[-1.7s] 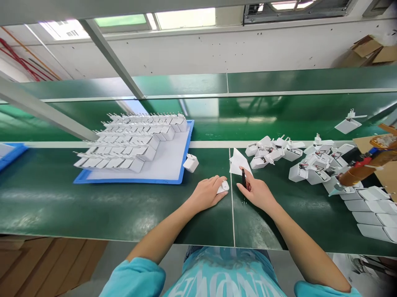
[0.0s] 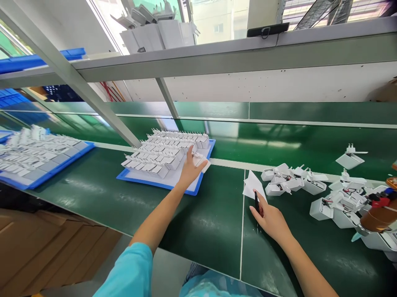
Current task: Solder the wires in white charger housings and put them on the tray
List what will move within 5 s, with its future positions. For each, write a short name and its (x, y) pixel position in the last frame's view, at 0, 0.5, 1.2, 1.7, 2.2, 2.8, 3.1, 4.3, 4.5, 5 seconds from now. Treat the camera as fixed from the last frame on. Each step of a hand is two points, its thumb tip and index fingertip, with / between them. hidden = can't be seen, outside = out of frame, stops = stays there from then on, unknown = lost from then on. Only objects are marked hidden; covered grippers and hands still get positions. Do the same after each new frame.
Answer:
white charger housing: (198, 160) (199, 145) hidden hidden hidden hidden hidden hidden hidden hidden
white charger housing: (205, 164) (206, 142) hidden hidden hidden hidden hidden hidden hidden hidden
white charger housing: (350, 159) (350, 159) (350, 159) (350, 159) (350, 159) (265, 145) (222, 195) (230, 207) (231, 200) (234, 201)
black tweezers: (257, 205) (256, 210) (259, 208) (259, 207) (260, 213) stops
orange soldering gun: (380, 216) (380, 216) (380, 216) (380, 216) (380, 216) (380, 216) (380, 216) (281, 168) stops
left hand: (206, 161)/(192, 145) (207, 150)/(199, 137) (198, 146)/(196, 146) (204, 155)/(201, 158) (204, 154)/(202, 160) (206, 155)/(207, 157) (207, 153)/(208, 155) (239, 221)/(239, 184) (242, 209)/(239, 185) (238, 211)/(239, 200)
right hand: (253, 206)/(253, 191) (252, 209)/(249, 193) (255, 206)/(252, 192) (256, 202)/(254, 195) (276, 141)/(281, 131) (275, 142)/(280, 136) (239, 192)/(235, 170) (264, 173)/(270, 170) stops

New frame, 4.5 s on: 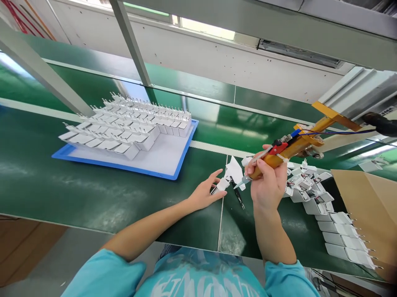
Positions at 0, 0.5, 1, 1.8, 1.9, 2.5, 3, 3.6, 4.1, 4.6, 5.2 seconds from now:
white charger housing: (220, 186) (219, 187) (219, 188) (220, 192) (219, 191) (223, 188) (222, 199) (228, 199) (227, 199) (234, 204) (236, 204)
orange soldering gun: (276, 157) (279, 156) (281, 159) (277, 171) (279, 170) (281, 159) (278, 172) (277, 172) (276, 172) (276, 174) (276, 176)
left hand: (224, 193)/(222, 170) (220, 195)/(221, 184) (218, 197)/(217, 188) (220, 197)/(223, 186) (220, 197)/(223, 185) (220, 195)/(225, 185) (220, 204)/(222, 191) (225, 204)/(227, 192) (225, 204)/(226, 192) (232, 208)/(230, 198) (236, 208)/(231, 195)
right hand: (259, 161)/(266, 156) (259, 160)/(266, 156) (259, 165)/(267, 161) (246, 171)/(263, 165) (244, 172)/(263, 162) (244, 162)/(261, 161) (236, 177)/(256, 178) (245, 176)/(252, 171) (242, 175)/(254, 175) (236, 178)/(253, 181) (244, 178)/(255, 180)

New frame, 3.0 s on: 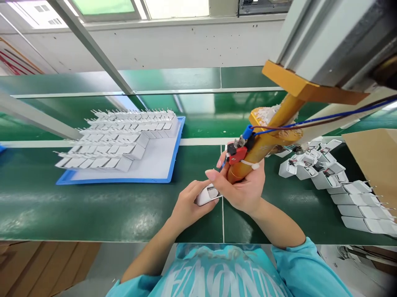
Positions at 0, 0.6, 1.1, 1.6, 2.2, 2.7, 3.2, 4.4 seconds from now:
white charger housing: (208, 195) (211, 192) (211, 192) (222, 194) (224, 194) (211, 186) (208, 195) (207, 177)
orange soldering gun: (249, 157) (250, 156) (248, 157) (248, 159) (249, 160) (258, 141) (256, 133) (263, 132)
left hand: (214, 198)/(214, 185) (216, 198)/(217, 185) (217, 198)/(217, 185) (228, 199)/(224, 189) (232, 199)/(224, 187) (213, 189)/(207, 184) (206, 189)/(202, 186) (210, 178)/(209, 170)
right hand: (204, 172)/(228, 169) (217, 168)/(225, 160) (213, 168)/(227, 165) (206, 173)/(228, 172) (214, 171)/(229, 170) (232, 146)/(244, 140) (232, 136)/(246, 131) (236, 139)/(247, 134)

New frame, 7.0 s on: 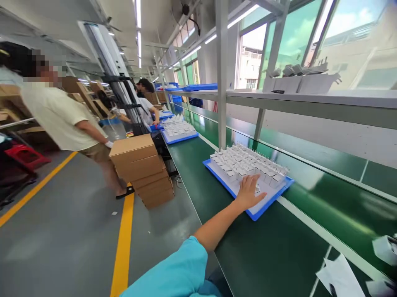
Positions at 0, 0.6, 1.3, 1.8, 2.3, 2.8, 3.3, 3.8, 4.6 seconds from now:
white charger housing: (385, 249) (385, 249) (396, 239) (361, 293) (340, 278) (343, 282) outside outside outside
left hand: (264, 195)/(259, 175) (326, 241)/(320, 212) (349, 237)/(343, 219) (305, 294)/(319, 270) (306, 281)/(307, 274) outside/(315, 281) outside/(323, 288) outside/(323, 291) outside

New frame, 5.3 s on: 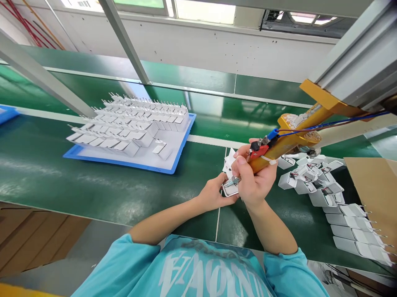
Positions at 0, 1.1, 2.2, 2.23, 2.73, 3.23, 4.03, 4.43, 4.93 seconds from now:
white charger housing: (230, 187) (214, 170) (212, 169) (212, 170) (213, 173) (213, 171) (214, 168) stops
orange soldering gun: (270, 153) (255, 138) (263, 141) (262, 141) (254, 137) (244, 137) (306, 165) (316, 182) (316, 182)
left hand: (237, 197)/(231, 184) (215, 178)/(214, 172) (216, 179)/(217, 160) (216, 178)/(217, 163) (219, 178)/(217, 173) (218, 179)/(218, 170) (221, 175)/(218, 169) (220, 175)/(218, 167) (219, 172)/(216, 163)
right hand: (238, 158)/(248, 150) (245, 145)/(261, 139) (246, 146)/(261, 141) (246, 146)/(261, 140) (248, 141)/(263, 137) (246, 139)/(263, 137) (282, 177)/(327, 165) (235, 185)/(237, 186) (237, 190)/(240, 182)

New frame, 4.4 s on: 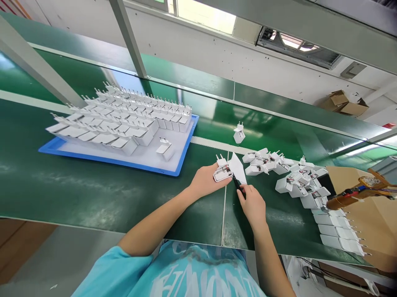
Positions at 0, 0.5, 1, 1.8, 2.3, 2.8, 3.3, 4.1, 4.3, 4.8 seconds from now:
white charger housing: (222, 172) (221, 169) (225, 178) (224, 176) (224, 178) (221, 173) (211, 160) (211, 170) stops
white charger housing: (239, 134) (239, 134) (239, 134) (239, 134) (239, 134) (239, 134) (239, 134) (211, 136) (222, 152) (225, 154)
black tweezers: (239, 186) (252, 187) (244, 204) (244, 204) (250, 199) (262, 193) (231, 191) stops
left hand: (229, 178)/(225, 170) (227, 175)/(223, 166) (228, 184)/(227, 174) (229, 183)/(225, 171) (228, 185)/(227, 175) (226, 180)/(224, 170) (215, 167)/(210, 160) (214, 182)/(212, 173) (217, 177)/(213, 172) (212, 170)/(219, 162)
right hand: (239, 188)/(239, 189) (247, 193)/(250, 186) (232, 194)/(233, 192) (234, 197)/(234, 194) (239, 196)/(239, 192) (251, 190)/(253, 186) (234, 177)/(225, 171) (209, 143)/(215, 121) (220, 159)/(226, 132) (348, 201)/outside

